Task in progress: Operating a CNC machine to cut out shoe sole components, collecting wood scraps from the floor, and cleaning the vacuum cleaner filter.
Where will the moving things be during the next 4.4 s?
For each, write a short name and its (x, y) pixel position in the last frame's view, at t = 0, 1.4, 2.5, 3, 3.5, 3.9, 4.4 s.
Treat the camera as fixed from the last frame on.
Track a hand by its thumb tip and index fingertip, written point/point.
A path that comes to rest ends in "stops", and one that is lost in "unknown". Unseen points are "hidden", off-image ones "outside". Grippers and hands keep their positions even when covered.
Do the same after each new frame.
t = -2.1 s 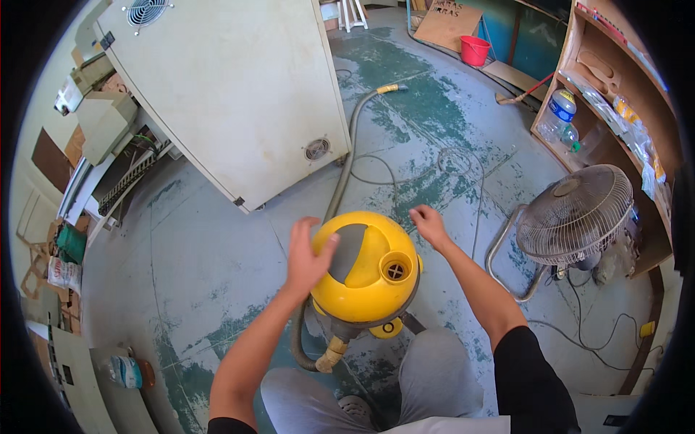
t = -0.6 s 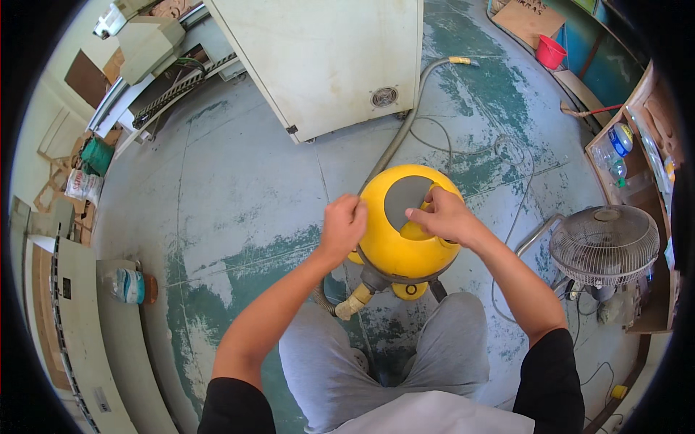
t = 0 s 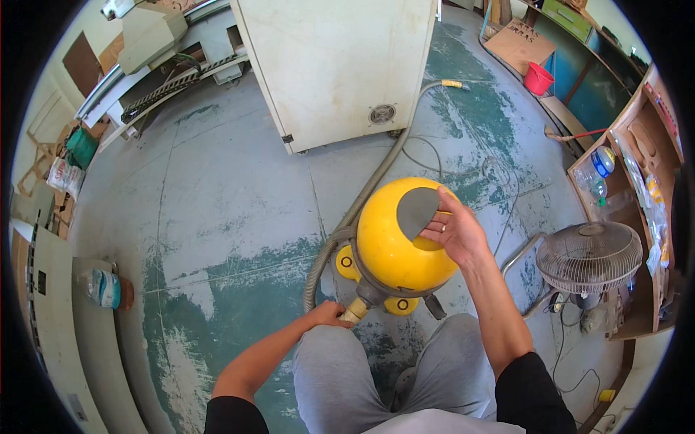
yellow domed vacuum lid: (409, 234) (290, 161) (288, 212) stops
yellow vacuum canister: (389, 295) (389, 295) (389, 295) (394, 269) (393, 270) (394, 268) (401, 264)
left hand: (351, 327)/(342, 319) (358, 324)/(353, 317) (341, 318)/(337, 303) (348, 320)/(345, 312) (345, 322)/(345, 315) (351, 322)/(346, 314) (365, 319)/(357, 305)
right hand: (443, 188)/(427, 196) (274, 80)/(287, 96) (444, 203)/(449, 199) (463, 246)/(451, 254) (465, 258)/(455, 266) (436, 307)/(430, 308) (430, 309)/(426, 310)

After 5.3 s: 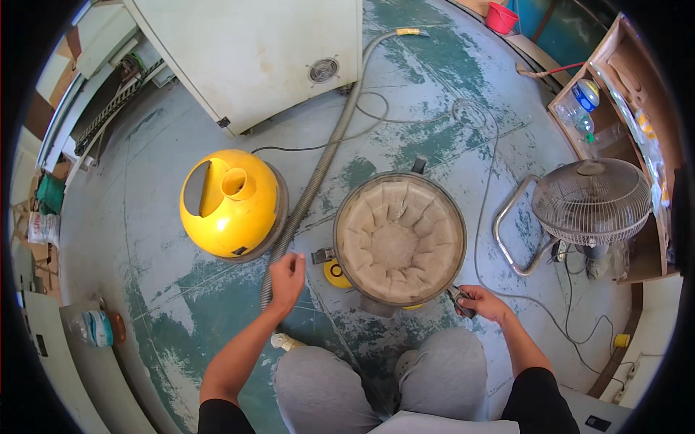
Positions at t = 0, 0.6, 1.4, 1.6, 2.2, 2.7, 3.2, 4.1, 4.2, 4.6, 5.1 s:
yellow vacuum canister: (394, 255) (392, 258) (387, 249) (388, 237) (451, 201) hidden hidden hidden hidden (28, 182) (26, 181)
dusty cloth vacuum filter: (400, 239) (396, 239) (397, 205) (397, 189) (449, 105) hidden hidden hidden hidden (25, 188) hidden
left hand: (308, 262)/(304, 266) (368, 317)/(367, 297) (349, 275)/(353, 273) (347, 256)/(344, 257) (308, 278)/(297, 269) unknown
right hand: (459, 300)/(456, 303) (435, 283)/(428, 280) (424, 267)/(417, 257) (436, 245)/(424, 238) (542, 259)/(516, 222) unknown

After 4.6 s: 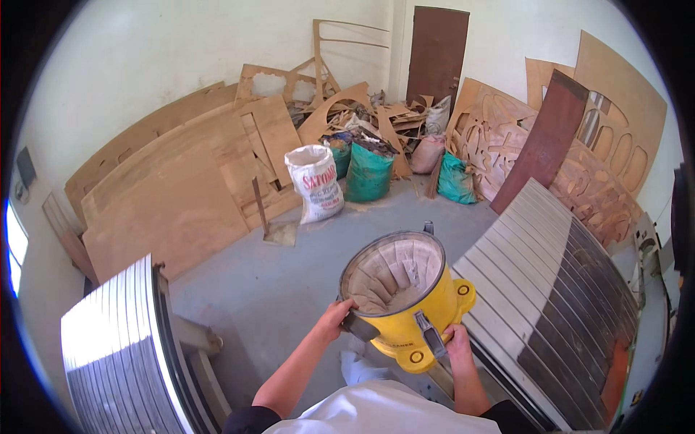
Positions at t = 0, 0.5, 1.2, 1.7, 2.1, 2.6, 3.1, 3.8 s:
yellow vacuum canister: (409, 305) (391, 195) (388, 122) (384, 105) (377, 107) (375, 113) (375, 115) (381, 120)
dusty cloth vacuum filter: (392, 275) (380, 176) (386, 109) (383, 93) (377, 90) (371, 82) (370, 81) (365, 76)
left hand: (356, 304)/(356, 306) (350, 188)/(351, 192) (363, 108)/(362, 111) (384, 92)/(382, 92) (376, 92)/(375, 94) (369, 80)/(368, 81) (369, 78)/(369, 78) (362, 67)/(362, 67)
right hand: (448, 328)/(440, 314) (425, 218)/(419, 212) (403, 140)/(402, 136) (397, 121)/(395, 120) (389, 121)/(388, 122) (385, 118)/(385, 118) (385, 119)/(385, 120) (390, 124)/(390, 125)

